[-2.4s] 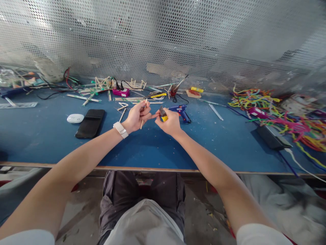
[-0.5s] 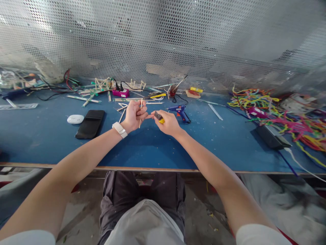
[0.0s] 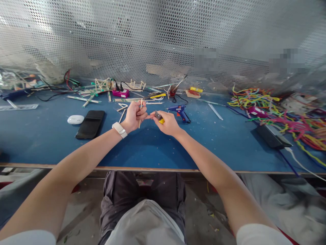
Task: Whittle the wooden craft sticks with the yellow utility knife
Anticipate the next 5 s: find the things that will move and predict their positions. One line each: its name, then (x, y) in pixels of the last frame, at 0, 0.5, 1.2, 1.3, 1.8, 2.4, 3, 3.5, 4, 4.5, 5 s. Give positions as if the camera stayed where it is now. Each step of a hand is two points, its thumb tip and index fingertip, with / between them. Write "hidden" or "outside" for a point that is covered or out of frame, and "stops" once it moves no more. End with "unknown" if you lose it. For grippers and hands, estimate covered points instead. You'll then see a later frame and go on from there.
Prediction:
thin wooden craft stick: (140, 114) (145, 111) (150, 116) (150, 115) (149, 113) stops
left hand: (142, 102)/(143, 104) (150, 108)/(149, 113) (155, 116)/(153, 118) (155, 115)/(153, 117) (154, 112)/(149, 115) (154, 110)/(148, 116) (155, 113)/(150, 117) (155, 111)/(147, 117) stops
right hand: (153, 118)/(150, 116) (149, 116)/(157, 119) (154, 111)/(155, 123) (154, 111)/(155, 123) (154, 106)/(155, 120) stops

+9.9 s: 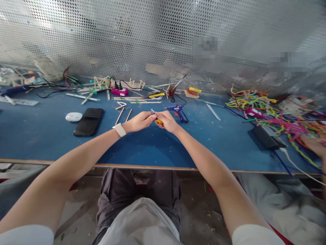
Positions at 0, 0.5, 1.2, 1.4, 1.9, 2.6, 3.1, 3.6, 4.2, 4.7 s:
left hand: (159, 115)/(150, 122) (158, 114)/(149, 122) (156, 111)/(148, 120) (156, 111)/(148, 120) (157, 109)/(149, 120) (158, 107)/(150, 117) (155, 105)/(151, 114) (156, 112)/(151, 118) (157, 111)/(147, 118) (158, 108)/(148, 117)
right hand: (154, 112)/(157, 123) (155, 109)/(157, 122) (154, 106)/(155, 119) (154, 105)/(155, 119) (156, 105)/(155, 119) (156, 101)/(154, 117) (160, 98)/(156, 117) (152, 105)/(154, 122) (153, 103)/(153, 120) (155, 103)/(154, 119)

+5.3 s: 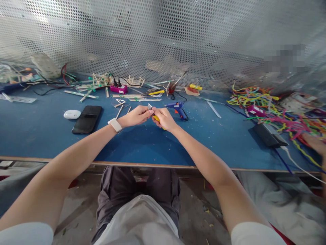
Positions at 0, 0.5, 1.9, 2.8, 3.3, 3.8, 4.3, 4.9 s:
left hand: (157, 111)/(148, 118) (157, 108)/(146, 117) (154, 108)/(151, 114) (153, 109)/(146, 114) (153, 107)/(146, 114) (154, 105)/(147, 114) stops

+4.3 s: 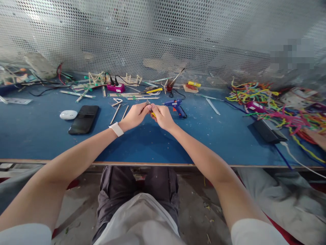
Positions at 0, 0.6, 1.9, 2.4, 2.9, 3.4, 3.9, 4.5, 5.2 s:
right hand: (151, 101)/(153, 118) (152, 100)/(152, 117) (149, 103)/(144, 100) (147, 104)/(145, 102) (147, 103)/(145, 102) (147, 102)/(146, 102) stops

